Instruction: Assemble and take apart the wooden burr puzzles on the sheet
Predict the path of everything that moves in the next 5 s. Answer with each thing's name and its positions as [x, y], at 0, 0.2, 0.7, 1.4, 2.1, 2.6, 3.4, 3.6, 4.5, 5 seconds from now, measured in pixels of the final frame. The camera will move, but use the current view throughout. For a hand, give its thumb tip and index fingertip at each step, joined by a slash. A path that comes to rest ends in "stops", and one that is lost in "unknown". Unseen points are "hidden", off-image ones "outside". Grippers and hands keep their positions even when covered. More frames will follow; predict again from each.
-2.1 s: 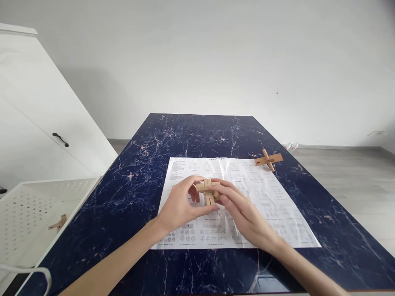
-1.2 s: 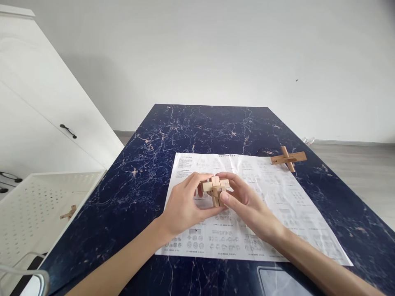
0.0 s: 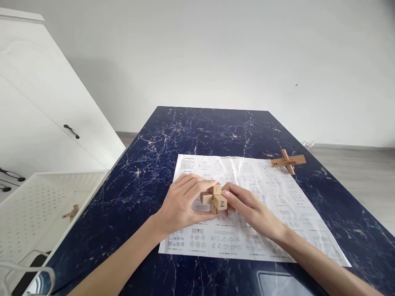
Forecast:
chunky pale wooden burr puzzle: [215, 200] [216, 197] [217, 201] [288, 182] stops
left hand: [224, 214]/[219, 186] [223, 212]/[221, 184] [226, 227]/[222, 191] [192, 213]/[194, 194] [170, 224]/[165, 197] [171, 223]/[166, 199] [174, 222]/[171, 201] [176, 222]/[172, 201] [172, 224]/[171, 203] [173, 225]/[170, 203]
right hand: [222, 190]/[225, 207] [223, 189]/[223, 204] [226, 202]/[232, 217] [313, 201]/[317, 199] [298, 243]/[288, 242] [296, 240]/[288, 242] [294, 235]/[288, 238] [296, 238]/[289, 240] stops

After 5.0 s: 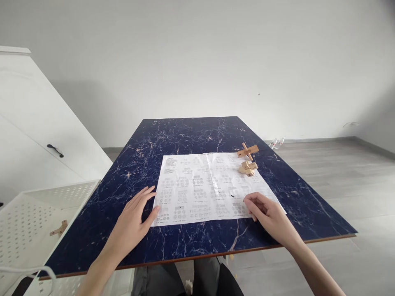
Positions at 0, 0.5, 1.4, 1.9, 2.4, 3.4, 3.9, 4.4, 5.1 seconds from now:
notched flat wooden puzzle slat: [248, 151] [248, 151] [248, 151] [248, 151] [248, 151] [248, 151] [248, 151] [234, 146] [184, 177]
left hand: [160, 208]/[158, 195] [160, 207]/[158, 195] [159, 208]/[158, 195] [159, 215]/[158, 197] [159, 213]/[159, 199] [158, 205]/[157, 195] [158, 207]/[157, 195] [158, 206]/[157, 197] [191, 193]/[186, 165]
right hand: [245, 200]/[245, 206] [245, 199]/[246, 207] [249, 197]/[249, 203] [247, 197]/[250, 202] [250, 196]/[252, 201] [252, 197]/[249, 203] [260, 158]/[262, 154] [241, 145]/[240, 148] [191, 174]/[190, 174]

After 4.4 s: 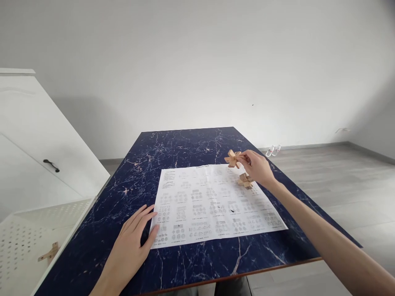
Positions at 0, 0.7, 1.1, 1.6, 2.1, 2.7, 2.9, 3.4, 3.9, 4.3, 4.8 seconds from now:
notched flat wooden puzzle slat: [233, 159] [184, 193] [183, 189] [183, 190] [182, 189] [184, 190] [185, 192] [185, 192] [185, 191] [185, 191] [186, 197]
left hand: [157, 226]/[157, 215] [192, 211]/[186, 180] [187, 204]/[184, 177] [185, 206]/[187, 181] [187, 206]/[184, 177] [188, 207]/[187, 180] [190, 213]/[186, 181] [190, 208]/[189, 182] [189, 206]/[191, 191] [191, 206]/[191, 194] [191, 215]/[190, 178]
right hand: [239, 158]/[239, 161] [191, 190]/[190, 190] [189, 197]/[190, 199] [189, 195]/[194, 201] [189, 190]/[195, 200] [193, 185]/[198, 202] [192, 186]/[200, 202] [192, 185]/[205, 202] [193, 184]/[204, 204] [192, 186]/[206, 204] [189, 198]/[203, 207]

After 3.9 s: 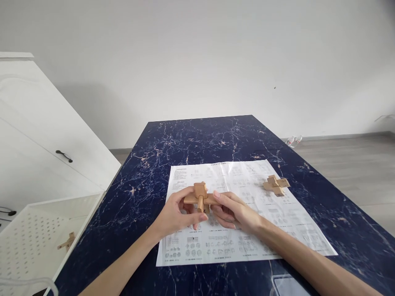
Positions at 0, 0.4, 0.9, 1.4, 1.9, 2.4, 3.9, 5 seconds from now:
notched flat wooden puzzle slat: [200, 197] [200, 197] [202, 205] [201, 204] [202, 205] [201, 202] [197, 200] [201, 198]
left hand: [207, 220]/[208, 197] [210, 220]/[208, 201] [211, 231]/[206, 181] [214, 234]/[207, 186] [214, 239]/[208, 189] [212, 228]/[205, 187] [211, 223]/[200, 184] [210, 219]/[203, 182]
right hand: [212, 193]/[227, 216] [212, 194]/[229, 217] [208, 210]/[225, 221] [208, 202]/[220, 218] [212, 197]/[224, 220] [215, 192]/[216, 201] [208, 208]/[212, 216] [215, 199]/[204, 197]

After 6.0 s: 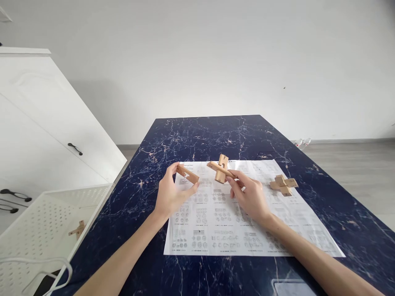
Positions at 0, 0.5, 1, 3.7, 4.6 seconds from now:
notched flat wooden puzzle slat: [188, 173] [178, 174] [183, 176] stops
notched flat wooden puzzle slat: [222, 169] [214, 179] [209, 192] hidden hidden
slotted flat wooden puzzle slat: [222, 170] [212, 180] [207, 192] [215, 181] [212, 193]
left hand: [197, 183]/[180, 163] [190, 180]/[171, 166] [222, 224]/[208, 170] unknown
right hand: [229, 178]/[225, 178] [223, 187]/[217, 185] [221, 196]/[213, 192] [219, 188]/[215, 192] [215, 197]/[211, 199]

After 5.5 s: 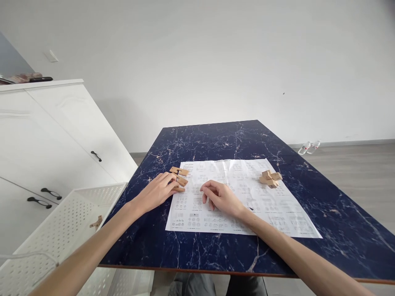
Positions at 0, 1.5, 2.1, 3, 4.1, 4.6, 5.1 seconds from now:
chunky pale wooden burr puzzle: [270, 178] hidden hidden [233, 187] [216, 172] [215, 176] [217, 180]
slotted flat wooden puzzle slat: [177, 187] [179, 177] stops
left hand: [180, 191]/[180, 189] [174, 176]/[172, 179] [172, 177]/[171, 181] [232, 190]/[225, 187] [215, 179]/[209, 171] [221, 185]/[213, 169] [224, 190]/[219, 170]
right hand: [202, 188]/[203, 194] [253, 159]/[250, 154] [257, 162]/[259, 166] [232, 166]/[231, 173] [217, 175]/[219, 184] [223, 171]/[223, 178] [224, 172]/[232, 187]

